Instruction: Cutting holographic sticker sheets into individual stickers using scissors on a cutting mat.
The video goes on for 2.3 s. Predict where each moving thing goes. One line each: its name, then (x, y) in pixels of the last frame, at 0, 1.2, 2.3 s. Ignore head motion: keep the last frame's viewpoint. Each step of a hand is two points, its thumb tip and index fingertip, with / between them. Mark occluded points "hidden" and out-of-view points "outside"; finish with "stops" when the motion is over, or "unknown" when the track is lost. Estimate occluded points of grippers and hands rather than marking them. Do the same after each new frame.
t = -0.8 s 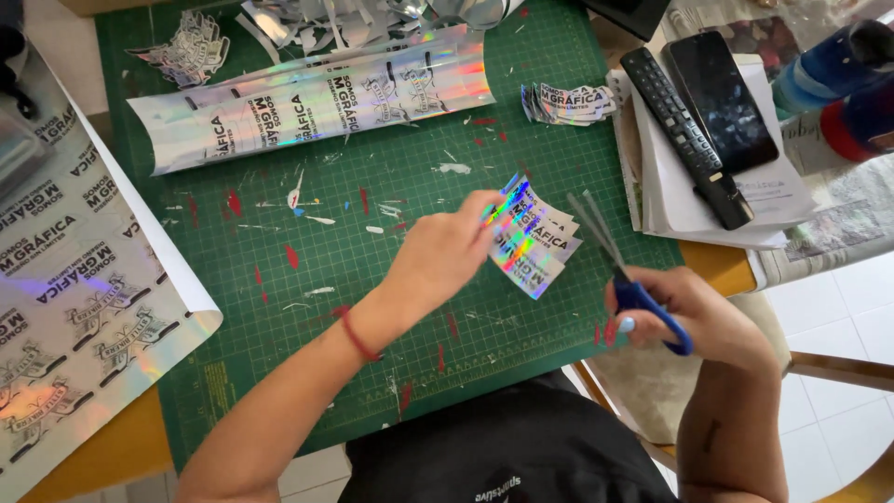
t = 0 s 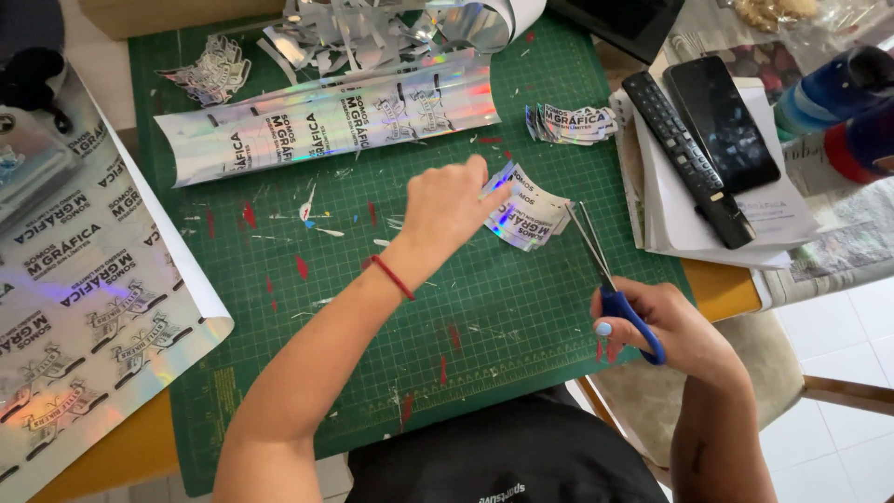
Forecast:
blue-handled scissors: (610, 291) (618, 287) (576, 304)
long holographic sticker strip: (332, 122) (372, 106) (456, 201)
left hand: (507, 184)/(470, 189) (352, 130)/(380, 143) (376, 231)/(397, 222)
right hand: (592, 325)/(604, 331) (595, 318)/(603, 319) (560, 341)/(566, 330)

